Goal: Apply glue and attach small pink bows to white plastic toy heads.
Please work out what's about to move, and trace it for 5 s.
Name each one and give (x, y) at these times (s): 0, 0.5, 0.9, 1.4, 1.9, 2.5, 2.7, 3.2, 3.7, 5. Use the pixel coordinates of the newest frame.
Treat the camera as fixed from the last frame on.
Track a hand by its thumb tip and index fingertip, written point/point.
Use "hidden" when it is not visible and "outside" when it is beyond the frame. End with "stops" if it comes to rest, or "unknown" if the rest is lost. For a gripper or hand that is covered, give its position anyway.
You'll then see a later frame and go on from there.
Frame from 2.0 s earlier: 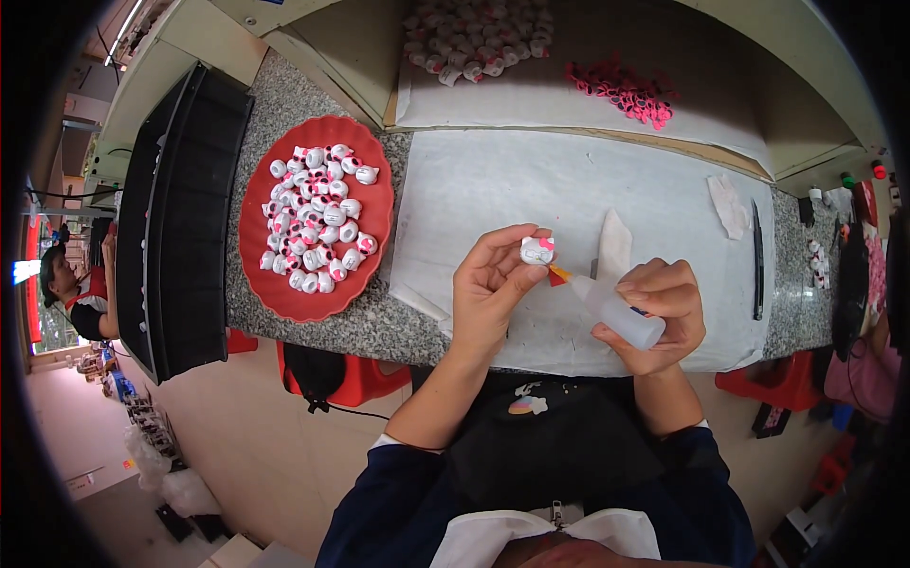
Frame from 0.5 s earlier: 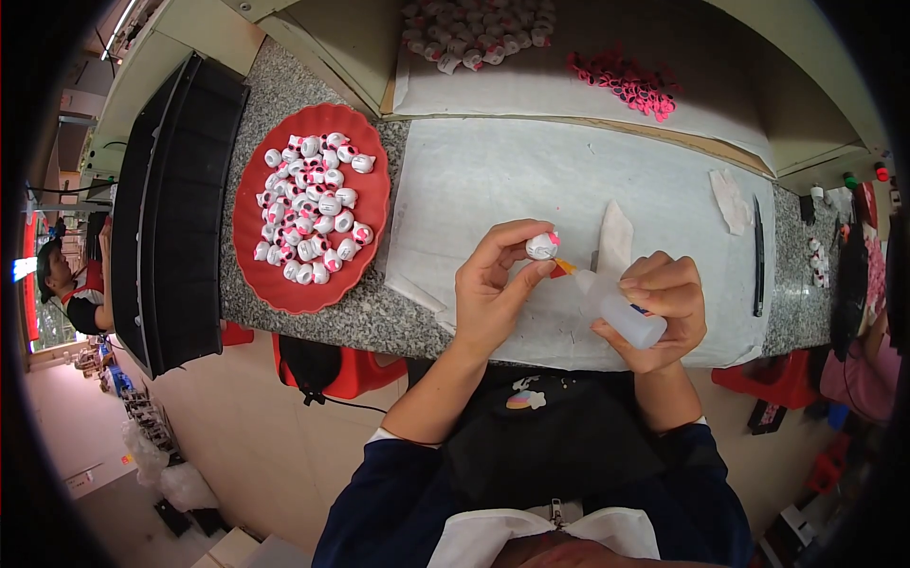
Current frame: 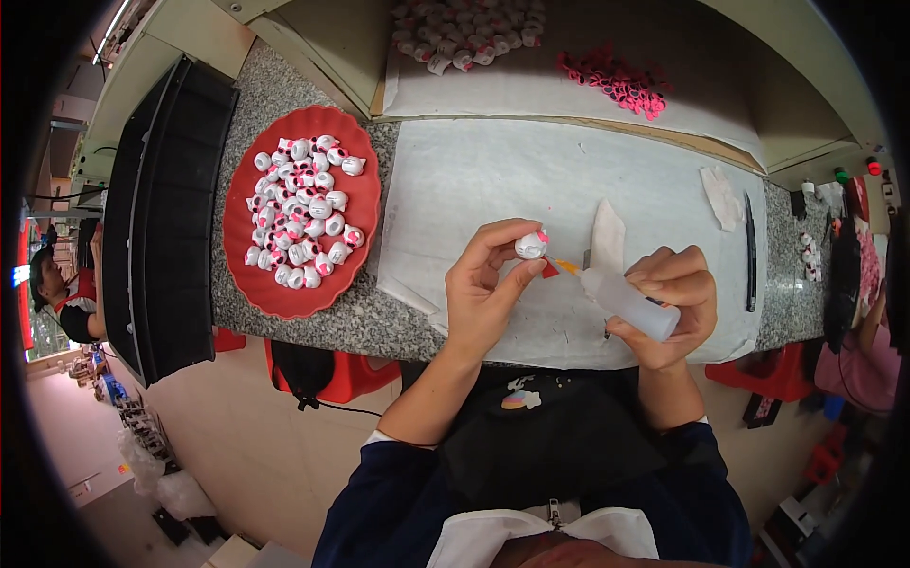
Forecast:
clear glue bottle with orange nozzle: (626, 302) (619, 297) (661, 156) (580, 74) (634, 96) (634, 255) (618, 256) (611, 259) (609, 260) (615, 265)
white plastic toy head: (532, 244) (534, 243) (522, 240) (524, 237) (527, 238) (530, 242) (535, 245) (545, 254) (555, 269) (561, 268)
left hand: (541, 264)/(533, 226) (541, 265)/(533, 226) (534, 260)/(519, 220) (535, 257)/(523, 218) (536, 258)/(523, 218) (538, 261)/(530, 224) (535, 263)/(532, 230) (545, 272)/(543, 237) (545, 282)/(551, 256) (554, 283)/(559, 252)
right hand: (600, 328)/(653, 291) (592, 320)/(643, 289) (645, 168)/(653, 143) (581, 85)/(589, 69) (613, 103)/(621, 93) (580, 269)/(593, 257) (566, 271)/(578, 262) (564, 267)/(576, 245) (562, 287)/(563, 260) (568, 282)/(567, 255)

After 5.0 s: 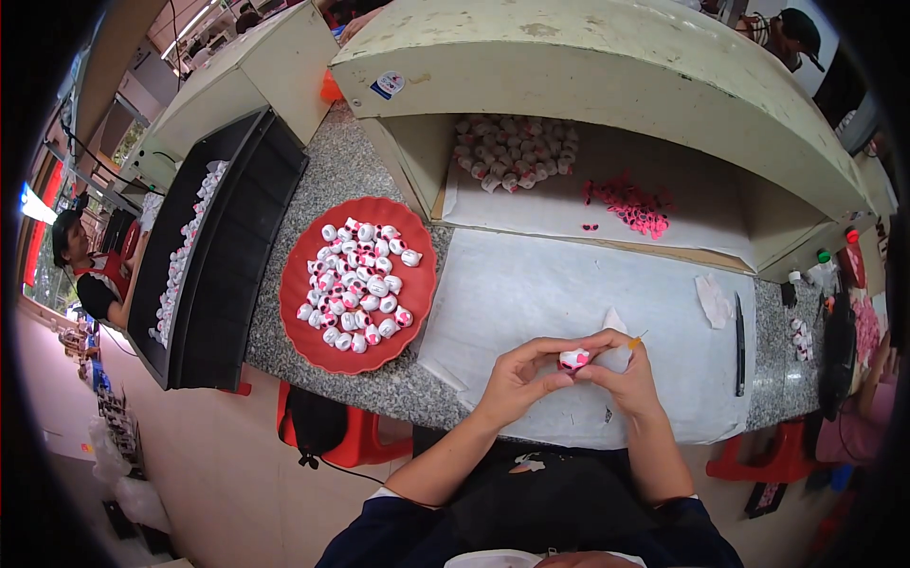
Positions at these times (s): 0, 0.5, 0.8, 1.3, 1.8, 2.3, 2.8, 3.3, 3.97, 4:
clear glue bottle with orange nozzle: (616, 358) (610, 359) (606, 357) (647, 373) (671, 386) (668, 386) (670, 385) (666, 382) (683, 359) (683, 358)
white plastic toy head: (573, 359) (568, 361) (563, 358) (412, 332) hidden hidden hidden hidden hidden hidden
pile of white toy heads: (515, 151) (515, 151) (515, 151) (515, 151) (538, 162) (516, 177) (496, 179) (534, 183) (524, 173) (524, 173)
left hand: (567, 371)/(572, 347) (564, 371)/(569, 352) (559, 368)/(564, 351) (430, 344)/(428, 320) (535, 105)/(524, 83) (511, 121)/(503, 101) (604, 112)/(593, 94) (559, 125)/(548, 105) (538, 296)/(521, 247) (538, 293)/(523, 244)
right hand: (577, 371)/(578, 350) (577, 370)/(574, 354) (573, 368)/(569, 351) (616, 375)/(617, 342) (647, 374)/(650, 363) (644, 376)/(649, 365) (645, 376)/(650, 366) (643, 373)/(648, 362) (654, 358)/(655, 342) (654, 356)/(655, 340)

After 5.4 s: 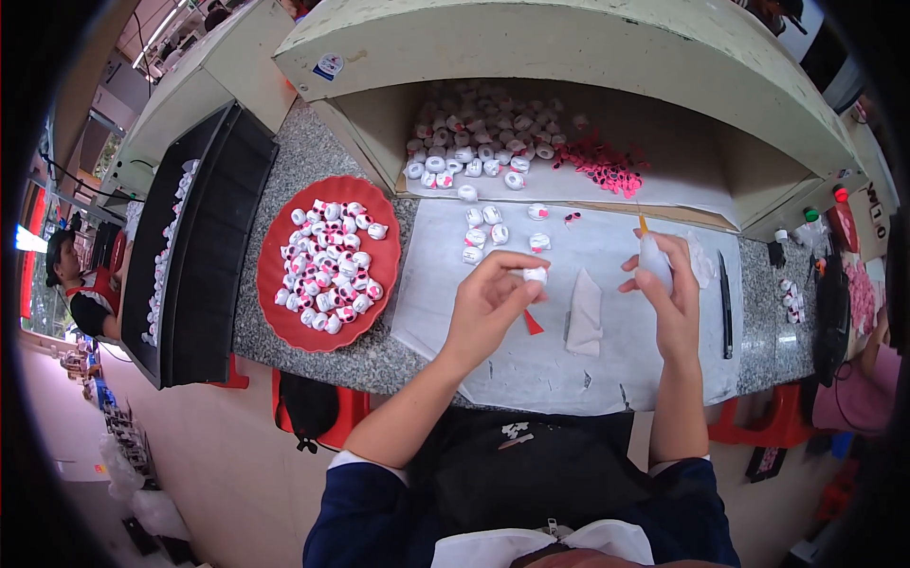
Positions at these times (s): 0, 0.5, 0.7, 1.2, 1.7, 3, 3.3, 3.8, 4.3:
clear glue bottle with orange nozzle: (654, 264) (638, 306) (604, 347) (593, 354) (597, 354) (591, 354) (645, 296) (587, 217) (610, 313)
white plastic toy head: (535, 277) (524, 299) (521, 300) (527, 304) (528, 306) (530, 308) (510, 297) (517, 301) (527, 306)
small pink and black bow piece: (572, 217) (572, 217) (572, 217) (572, 217) (572, 217) (572, 217) (572, 217) (566, 261) (557, 316)
left hand: (537, 289)/(539, 269) (525, 315)/(518, 283) (524, 318)/(517, 283) (528, 323)/(522, 286) (529, 323)/(525, 287) (532, 327)/(531, 293) (515, 314)/(504, 278) (518, 316)/(510, 280) (528, 324)/(522, 291)
right hand: (642, 275)/(642, 237) (621, 314)/(644, 292) (571, 362)/(617, 331) (558, 370)/(599, 342) (564, 367)/(606, 343) (559, 367)/(598, 345) (619, 307)/(659, 278) (584, 223)/(585, 208) (571, 321)/(578, 311)

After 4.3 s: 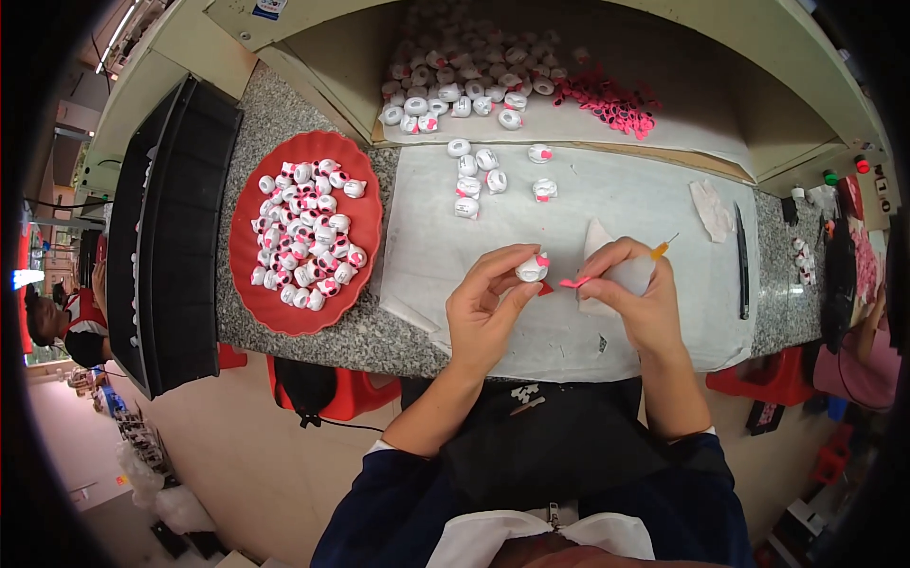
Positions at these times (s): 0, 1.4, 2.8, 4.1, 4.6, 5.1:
clear glue bottle with orange nozzle: (630, 274) (601, 289) (600, 291) (625, 283) (582, 292) (651, 276)
white plastic toy head: (532, 267) (554, 286) (554, 292) (526, 266) (527, 280) (543, 289)
small pink and black bow piece: (573, 283) (558, 297) hidden (530, 271) (536, 281) (541, 290)
folded white tissue: (596, 241) (596, 241) (596, 241) (595, 270) (533, 300) (596, 286)
left hand: (534, 287)/(525, 249) (543, 304)/(548, 271) (545, 308)/(550, 278) (510, 269)/(517, 250) (516, 277)/(531, 265) (519, 279)/(546, 273)
right hand: (585, 284)/(593, 272) (555, 305)/(561, 272) (561, 307)/(562, 282) (599, 285)/(605, 267) (545, 298)/(548, 274) (622, 272)/(625, 256)

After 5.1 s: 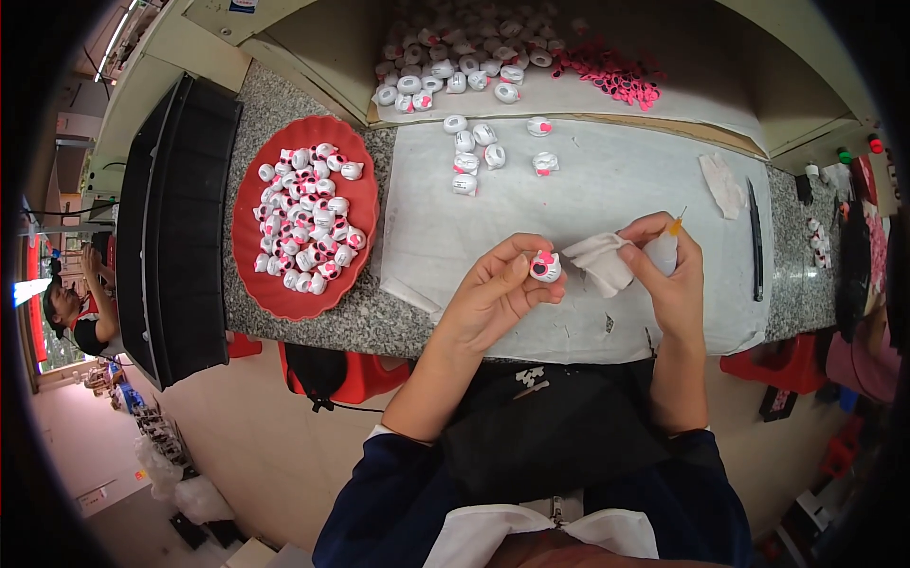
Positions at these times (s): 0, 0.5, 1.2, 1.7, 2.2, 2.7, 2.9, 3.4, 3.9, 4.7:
clear glue bottle with orange nozzle: (660, 253) (655, 255) (621, 267) (635, 241) (693, 238) (630, 300) (628, 302) (627, 308) stops
white plastic toy head: (545, 163) (545, 163) (545, 163) (547, 191) (548, 225) (523, 237) (523, 240) (529, 241) (532, 243) (538, 246)
folded white tissue: (600, 263) (580, 246) stops
left hand: (519, 256)/(548, 249) (527, 263)/(536, 242) (517, 269)/(509, 237) (544, 174)/(557, 152) (550, 246)/(546, 212) (534, 263)/(517, 220) (534, 266)/(520, 221) (539, 266)/(525, 222) (543, 266)/(526, 224) (547, 270)/(537, 230)
right hand: (629, 248)/(632, 231) (617, 250)/(620, 227) (581, 276)/(578, 242) (625, 256)/(631, 220) (681, 254)/(702, 226) (586, 327)/(650, 283) (581, 328)/(644, 285) (586, 326)/(642, 291) (586, 326)/(642, 293) (580, 334)/(635, 298)

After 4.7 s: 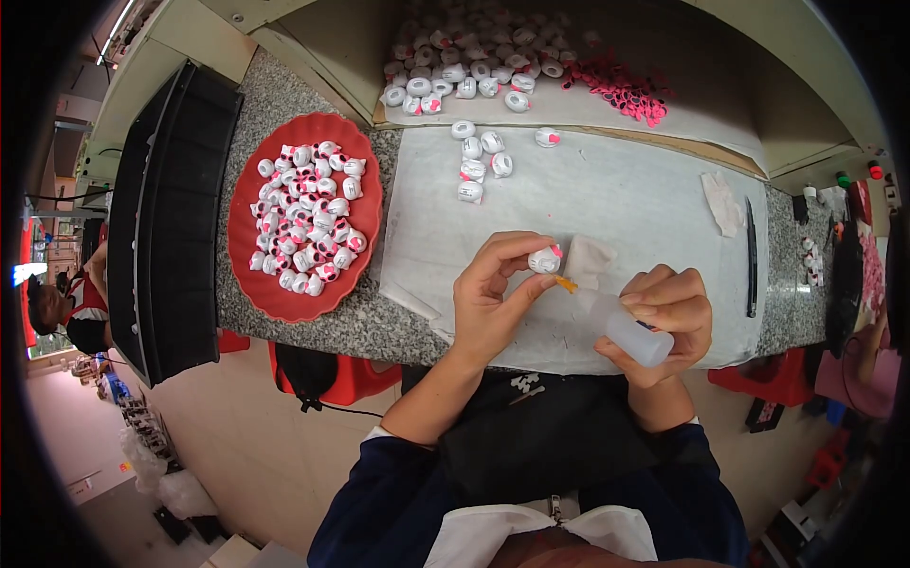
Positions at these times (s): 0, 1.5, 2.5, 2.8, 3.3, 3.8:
clear glue bottle with orange nozzle: (628, 329) (637, 270) (603, 278) (612, 280) stops
white plastic toy head: (546, 258) (539, 253) (557, 268) (565, 275) (565, 271) (568, 286)
left hand: (551, 282)/(543, 242) (544, 273)/(534, 231) (545, 285)/(548, 248) (553, 291)/(559, 258) (552, 289)/(557, 254) (556, 303)/(563, 274)
right hand: (585, 347)/(641, 315) (588, 274)/(595, 265) (555, 293)/(559, 248) (565, 296)/(570, 261) (568, 289)/(568, 257) (575, 302)/(572, 273)

